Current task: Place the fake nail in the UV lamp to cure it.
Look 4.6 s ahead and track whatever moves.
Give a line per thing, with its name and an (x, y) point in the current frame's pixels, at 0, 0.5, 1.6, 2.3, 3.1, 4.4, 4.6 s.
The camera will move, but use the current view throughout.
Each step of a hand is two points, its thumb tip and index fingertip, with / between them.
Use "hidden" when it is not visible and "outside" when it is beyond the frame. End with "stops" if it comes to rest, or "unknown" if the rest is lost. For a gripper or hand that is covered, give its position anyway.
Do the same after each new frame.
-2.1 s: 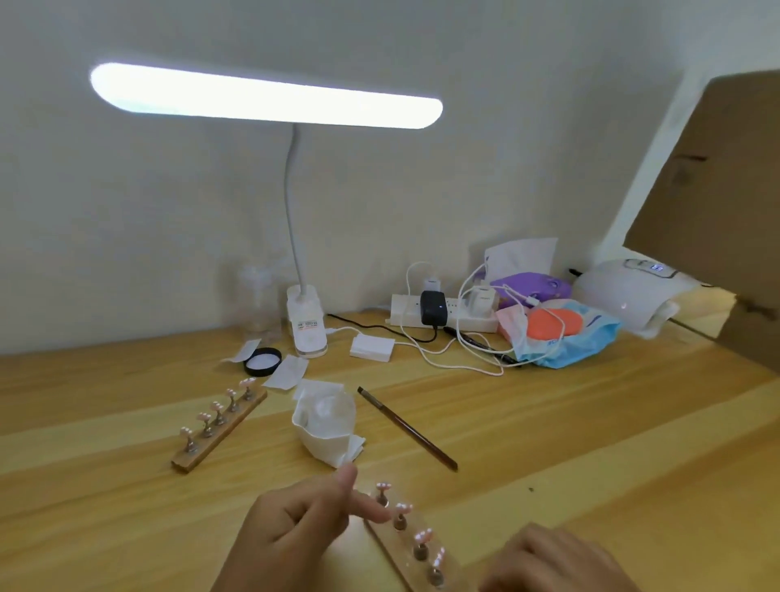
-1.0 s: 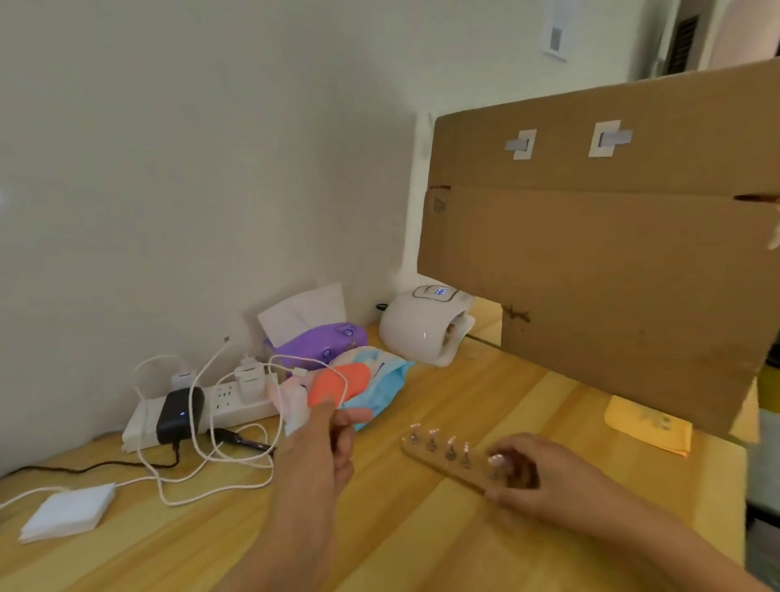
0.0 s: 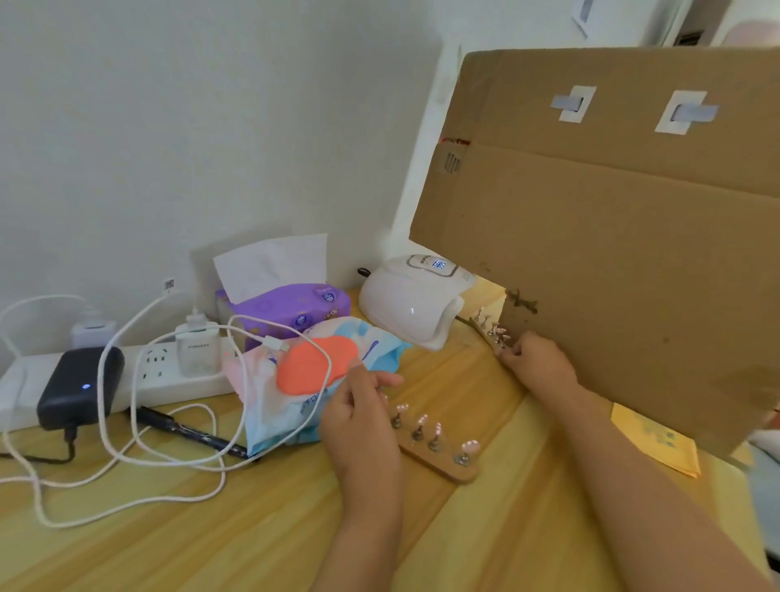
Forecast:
wooden nail stand strip: hidden hidden hidden (483, 327) (470, 301) hidden hidden
left hand: (356, 368)/(401, 382) (366, 364)/(416, 389) (371, 357)/(421, 382) (368, 361)/(420, 387) (358, 362)/(408, 384) (362, 363)/(411, 390) (357, 360)/(404, 387)
right hand: (498, 351)/(517, 367) (483, 320)/(474, 349) (445, 310)/(439, 314) (480, 326)/(491, 343) (494, 458)/(474, 427) (439, 264)/(428, 253) (438, 266)/(423, 255)

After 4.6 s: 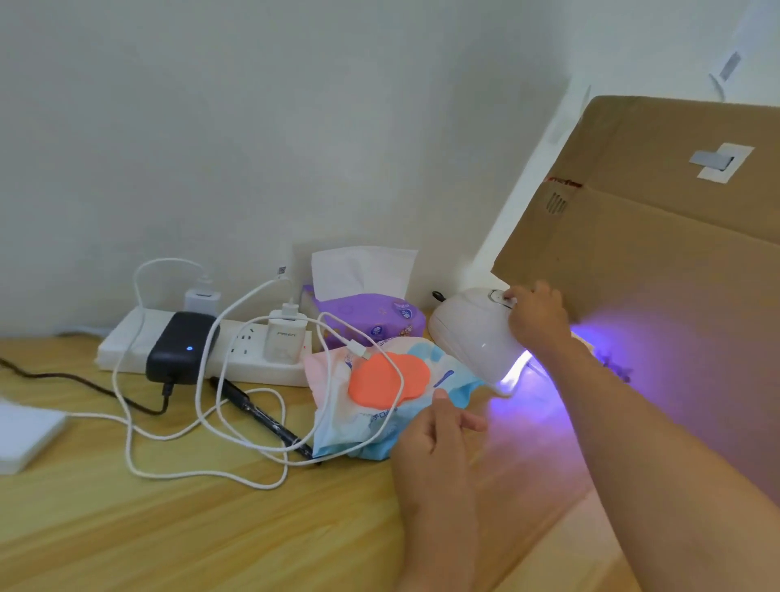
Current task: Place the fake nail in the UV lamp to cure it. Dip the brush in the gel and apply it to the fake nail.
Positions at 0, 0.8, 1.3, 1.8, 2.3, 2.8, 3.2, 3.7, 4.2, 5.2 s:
right hand: (521, 306)/(506, 291) outside outside outside outside outside unknown

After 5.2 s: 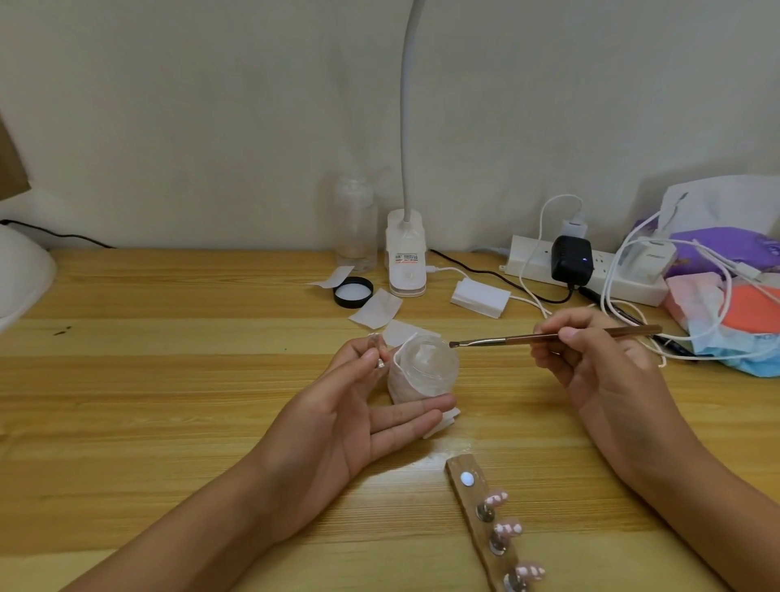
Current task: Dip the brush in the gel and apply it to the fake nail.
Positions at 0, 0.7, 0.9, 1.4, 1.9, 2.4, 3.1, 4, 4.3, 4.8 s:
brown-handled nail brush: (556, 337) (570, 327) (596, 294) (574, 384) (567, 398) (589, 397) (581, 396) (585, 405) (579, 400) (576, 409)
pink patterned fake nail on metal holder: (375, 347) (377, 353) (429, 417) (446, 436) (449, 439) (449, 436) (450, 437) (447, 435) (440, 438) (439, 442)
left hand: (396, 363)/(398, 367) (395, 360)/(392, 362) (430, 440)/(439, 430) (441, 454)/(455, 448) (444, 454)/(459, 447) (444, 453)/(456, 444) (449, 465)/(449, 447) (446, 461)/(437, 448) (440, 463)/(428, 458) (438, 466)/(427, 455)
right hand: (552, 330)/(544, 330) (569, 319)/(560, 317) (606, 270)/(593, 282) (581, 387)/(571, 379) (580, 400)/(571, 396) (601, 399)/(603, 398) (590, 395)/(593, 392) (596, 394)/(588, 403) (600, 397)/(578, 394) (594, 405)/(577, 405)

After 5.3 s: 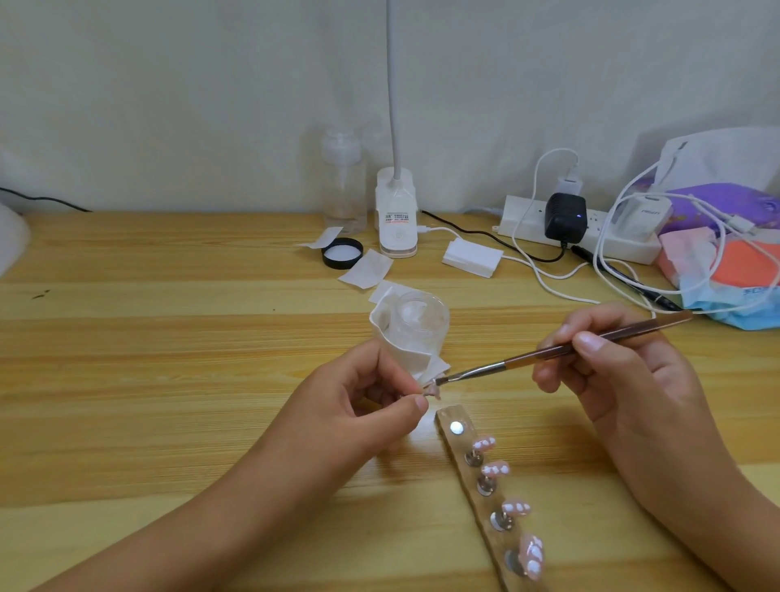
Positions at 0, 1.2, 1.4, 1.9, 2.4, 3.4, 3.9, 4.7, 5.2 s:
brown-handled nail brush: (564, 349) (572, 344) (577, 335) (577, 335) (575, 317) (548, 225) (456, 246) (525, 265) (548, 302)
pink patterned fake nail on metal holder: (430, 391) (433, 385) (445, 389) (463, 414) stops
pink patterned fake nail on metal holder: (479, 450) (479, 450) (479, 450) (479, 450) (479, 450) (341, 311) (352, 314) (359, 315) (339, 308)
left hand: (428, 406)/(415, 404) (439, 408)/(437, 392) (462, 406)/(450, 392) (460, 417)/(472, 417) (484, 473)/(485, 427) (345, 316)/(365, 308) (348, 311)/(372, 312) (356, 313)/(386, 317) (345, 320)/(360, 315)
right hand: (578, 344)/(565, 345) (584, 337)/(579, 343) (587, 326)/(586, 331) (587, 328)/(586, 329) (605, 294)/(567, 304) (556, 195)/(527, 213) (456, 222)/(443, 241) (543, 242)/(516, 247) (596, 288)/(546, 288)

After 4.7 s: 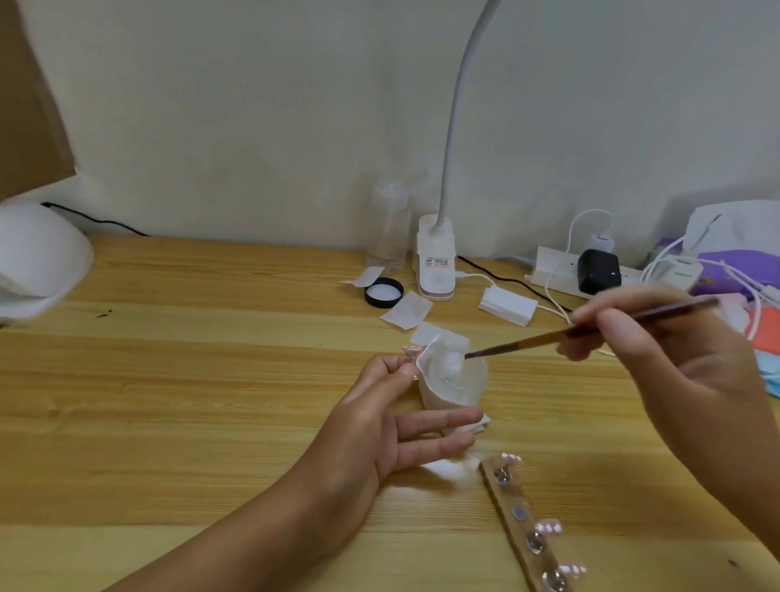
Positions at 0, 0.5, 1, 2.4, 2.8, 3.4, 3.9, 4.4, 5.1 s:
brown-handled nail brush: (587, 330) (600, 363) (601, 373) (624, 410) (624, 419) (628, 411) (632, 401) (622, 409) (630, 408)
pink patterned fake nail on metal holder: (413, 359) (400, 353) (445, 379) (488, 424) (490, 429) (485, 423) (482, 420) (488, 429) (492, 438)
left hand: (415, 359)/(437, 363) (407, 366)/(419, 361) (452, 397)/(449, 384) (487, 441)/(490, 435) (486, 443)/(488, 439) (499, 444)/(490, 434) (483, 438)/(487, 432) (491, 444)/(495, 432) (496, 450)/(497, 445)
right hand: (607, 311)/(577, 312) (652, 356)/(594, 347) (633, 356)/(597, 359) (675, 402)/(622, 394) (650, 408)/(631, 413) (653, 403)/(632, 399) (656, 397)/(642, 396) (654, 401)/(638, 404) (649, 394)/(640, 408)

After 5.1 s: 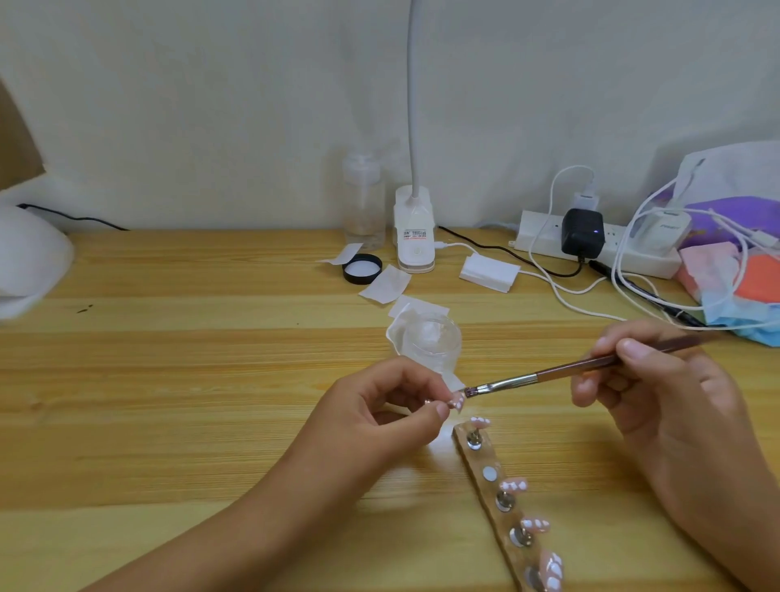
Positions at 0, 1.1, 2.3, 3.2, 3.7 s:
brown-handled nail brush: (595, 364) (602, 342) (580, 357) (609, 327) (610, 312)
pink patterned fake nail on metal holder: (453, 402) (457, 391) (458, 399) (475, 439) (499, 471)
left hand: (456, 413)/(459, 409) (462, 401)/(465, 393) (459, 412)/(454, 408) (492, 448)/(480, 437) (389, 328)/(389, 328)
right hand: (617, 348)/(602, 362) (638, 329)/(604, 330) (624, 349)/(586, 340) (658, 311)/(597, 314) (656, 338)/(601, 310)

